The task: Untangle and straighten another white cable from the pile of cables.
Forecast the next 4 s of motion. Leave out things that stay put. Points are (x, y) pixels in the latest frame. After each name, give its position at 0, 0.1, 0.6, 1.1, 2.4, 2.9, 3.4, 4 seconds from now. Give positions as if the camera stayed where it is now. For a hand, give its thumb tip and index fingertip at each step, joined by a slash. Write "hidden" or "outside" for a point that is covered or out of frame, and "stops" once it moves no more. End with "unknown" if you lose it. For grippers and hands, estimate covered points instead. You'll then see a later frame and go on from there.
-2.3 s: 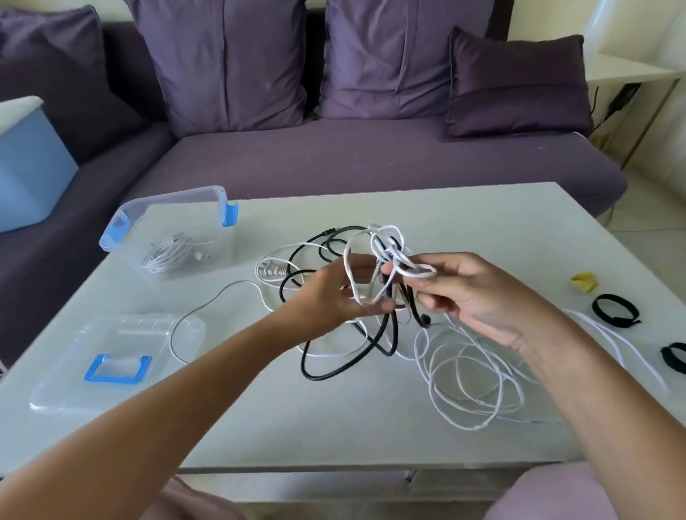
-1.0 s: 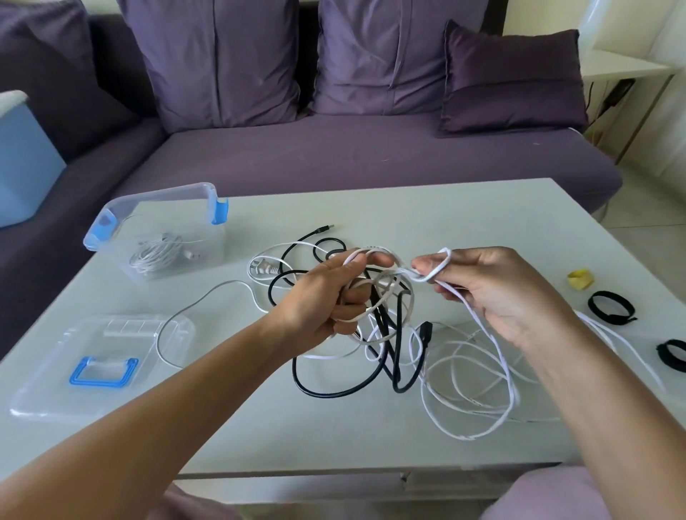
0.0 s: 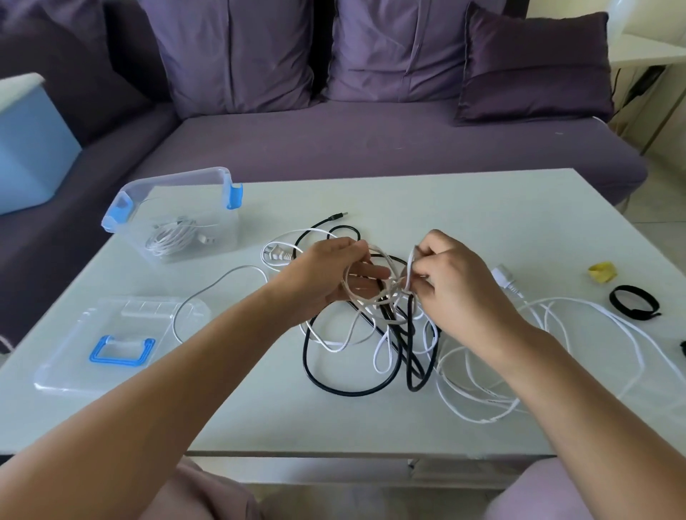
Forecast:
long white extension cord: (409, 295) (407, 293) (393, 288) (415, 289) (426, 297) (413, 283) (400, 254) (422, 226)
black USB cable: (391, 338) (391, 334) (391, 327) (354, 298) (374, 314) (379, 310) (329, 254) (343, 289)
thin white power cable: (268, 273) (268, 273) (268, 273) (268, 273) (268, 273) (268, 273) (284, 278) (263, 257)
left hand: (365, 244)/(372, 261) (363, 240)/(370, 255) (377, 239)/(391, 249) (451, 344)/(413, 340) (465, 368)/(459, 369) (410, 278)/(418, 288) (365, 233)/(374, 246) (361, 225)/(353, 225)
right hand: (420, 283)/(413, 289) (421, 277)/(411, 283) (394, 278)/(400, 280) (420, 274)/(413, 292) (433, 280)/(434, 287) (409, 273)/(419, 293) (420, 274)/(397, 289) (446, 238)/(434, 244)

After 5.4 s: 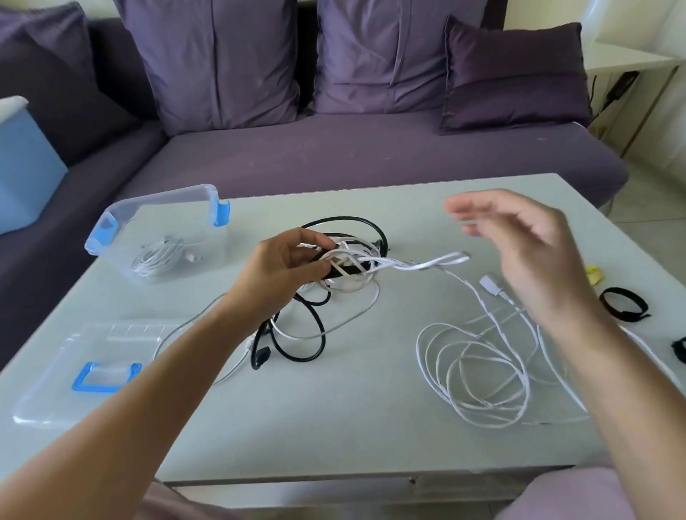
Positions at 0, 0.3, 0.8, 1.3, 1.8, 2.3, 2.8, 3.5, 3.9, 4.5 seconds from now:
long white extension cord: (439, 265) (382, 307) (401, 337) (401, 340) (407, 342) (412, 313) (429, 305) (439, 316) (413, 293) (438, 322)
black USB cable: (311, 295) (352, 279) (327, 320) (325, 318) (323, 318) (323, 318) (336, 320) (313, 315) (327, 338) (323, 332)
thin white power cable: (241, 327) (270, 292) (281, 277) (254, 308) stops
left hand: (326, 270)/(333, 251) (348, 330)/(374, 274) (303, 308)/(285, 293) (285, 322)/(305, 306) (382, 328)/(388, 296) (318, 282)/(337, 262) (321, 303)/(339, 276) (388, 325)/(389, 323) (385, 304)/(379, 314) (373, 321)/(385, 318)
right hand: (456, 228)/(436, 215) (370, 326)/(378, 306) (421, 327)/(389, 330) (385, 314)/(382, 307) (399, 327)/(398, 328) (400, 300)/(417, 295) (441, 240)/(426, 235) (439, 247)/(436, 272) (394, 310)/(400, 300) (426, 262)/(422, 262)

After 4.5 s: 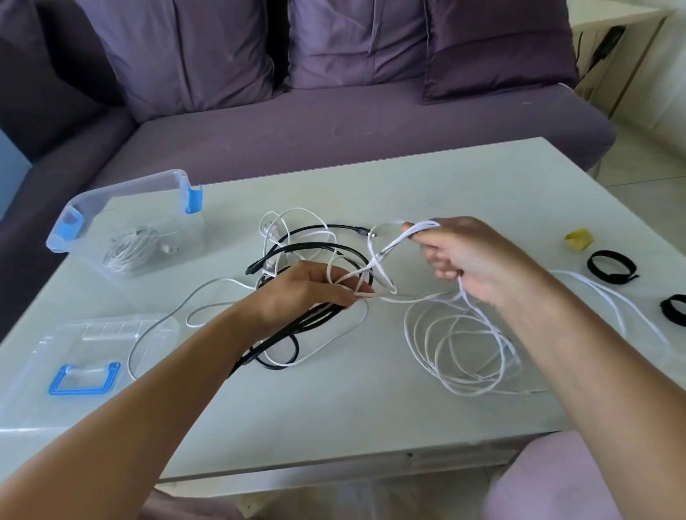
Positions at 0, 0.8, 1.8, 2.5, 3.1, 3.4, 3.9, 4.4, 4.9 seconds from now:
long white extension cord: (423, 298) (430, 312) (407, 223) (384, 267) (402, 255) (418, 211) (444, 256) (427, 336) (425, 354)
black USB cable: (305, 316) (301, 334) (272, 309) (244, 315) (276, 304) (287, 290) (317, 282) (335, 291) (335, 291)
thin white power cable: (230, 298) (230, 298) (213, 283) (237, 309) (269, 293) (252, 291) (253, 298) (237, 310) (237, 310)
left hand: (356, 302)/(368, 297) (377, 316)/(380, 259) (341, 265)/(322, 184) (305, 291)/(320, 192) (286, 202)/(295, 168) (261, 208)/(290, 200) (220, 178)/(244, 185) (342, 377)/(364, 392) (376, 385)/(352, 296)
right hand: (409, 237)/(404, 237) (389, 201)/(420, 233) (429, 212)/(425, 212) (398, 260)/(402, 272) (415, 247)/(410, 247) (477, 194)/(465, 198) (481, 252)/(462, 251) (400, 303)/(392, 311) (364, 341)/(384, 335)

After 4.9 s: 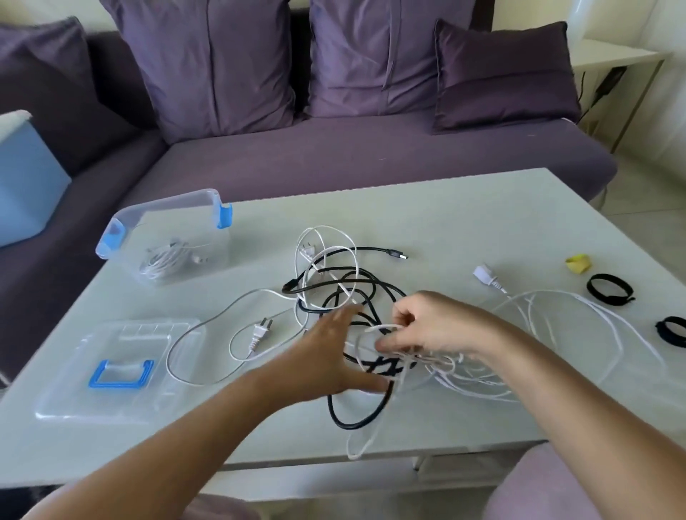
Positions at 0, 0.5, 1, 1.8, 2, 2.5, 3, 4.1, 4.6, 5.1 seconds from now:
long white extension cord: (434, 362) (410, 367) (436, 259) (452, 254) (465, 295) (464, 336) (460, 322) (508, 237) (450, 276) (508, 315)
black USB cable: (354, 300) (352, 336) (331, 279) (342, 285) (332, 284) (346, 302) (347, 289) (328, 301) (312, 297) (336, 293)
thin white power cable: (263, 316) (263, 316) (248, 321) (258, 319) (251, 322) (256, 272) (256, 272) (259, 278) (259, 324) (246, 318)
left hand: (389, 387)/(368, 306) (352, 325)/(357, 291) (282, 292)/(258, 275) (331, 309)/(311, 301) (294, 277)/(265, 315) (379, 251)/(387, 247) (329, 180)/(338, 186) (383, 246)/(398, 251) (270, 260)/(286, 254) (497, 282)/(505, 279)
right hand: (379, 346)/(397, 341) (392, 324)/(399, 338) (510, 189)/(503, 202) (535, 167)/(532, 180) (555, 177)/(551, 180) (436, 242)/(430, 204) (420, 267)/(458, 273) (683, 130)/(652, 152) (566, 174)/(551, 201) (592, 143)/(564, 169)

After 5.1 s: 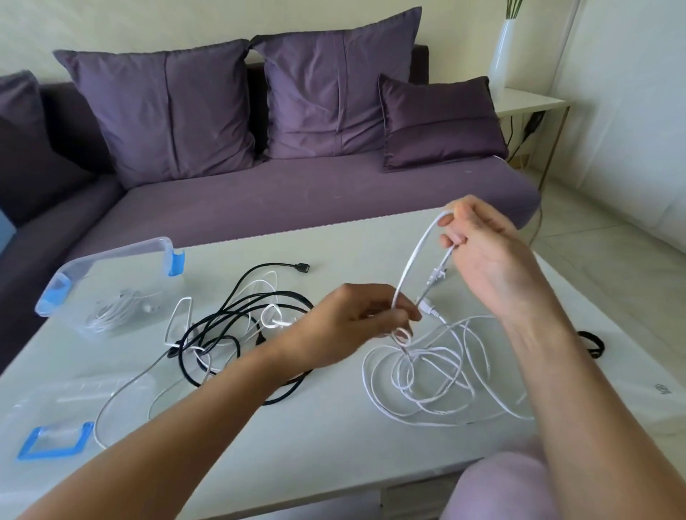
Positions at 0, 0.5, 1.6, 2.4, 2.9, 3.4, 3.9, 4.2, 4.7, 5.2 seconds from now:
long white extension cord: (418, 348) (387, 352) (373, 339) (404, 377) (412, 370) (415, 344) (403, 368) (419, 320) (432, 324) (418, 339)
black USB cable: (247, 327) (247, 327) (247, 327) (247, 327) (247, 327) (214, 353) (236, 367) (217, 349) (205, 340) (219, 357)
thin white power cable: (188, 348) (188, 348) (188, 348) (188, 348) (188, 348) (162, 351) (150, 353) (172, 386) (178, 367) (179, 385)
left hand: (409, 318)/(418, 315) (337, 302)/(340, 310) (290, 269)/(287, 277) (370, 408)/(365, 393) (340, 327)/(336, 331) (252, 269)/(268, 282) (293, 255)/(298, 271) (239, 275)/(206, 310) (161, 275)/(150, 299) (235, 252)/(253, 246)
right hand: (462, 204)/(448, 223) (435, 254)/(416, 253) (441, 254)/(429, 256) (365, 340)/(391, 345) (444, 241)/(437, 260) (504, 247)/(483, 252) (350, 300)/(347, 309) (514, 192)/(498, 200) (530, 238)/(522, 226) (410, 323)/(431, 328)

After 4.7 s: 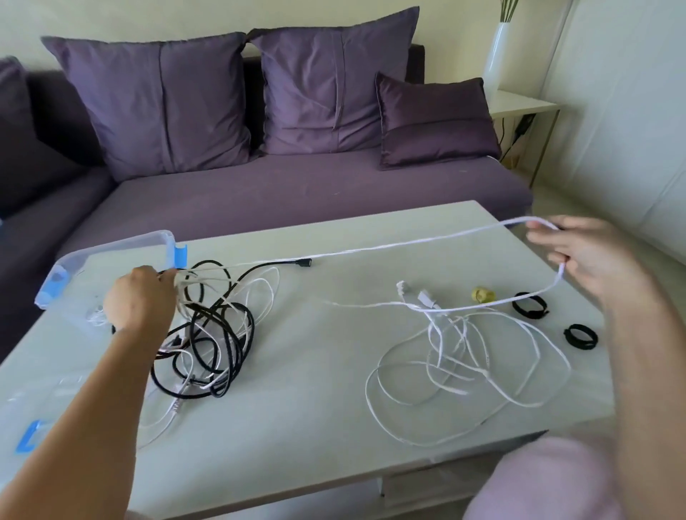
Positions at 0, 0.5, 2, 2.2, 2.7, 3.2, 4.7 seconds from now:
long white extension cord: (439, 316) (426, 330) (404, 324) (414, 331) (426, 333) (390, 351) (448, 313)
black USB cable: (214, 332) (239, 353) (203, 341) (199, 330) (192, 329) (195, 335) (191, 341)
thin white power cable: (188, 359) (201, 375) (146, 356) (150, 348) (165, 366) (160, 375) (178, 369)
left hand: (167, 267)/(156, 292) (246, 245)/(264, 239) (327, 289)/(332, 285) (283, 312)/(306, 278) (237, 294)/(256, 304) (276, 279)/(281, 283) (181, 285)/(200, 281)
right hand: (531, 234)/(524, 222) (416, 316)/(436, 321) (368, 251)/(356, 273) (431, 197)/(419, 219) (473, 249)/(460, 244) (324, 290)/(311, 291) (500, 232)/(501, 220)

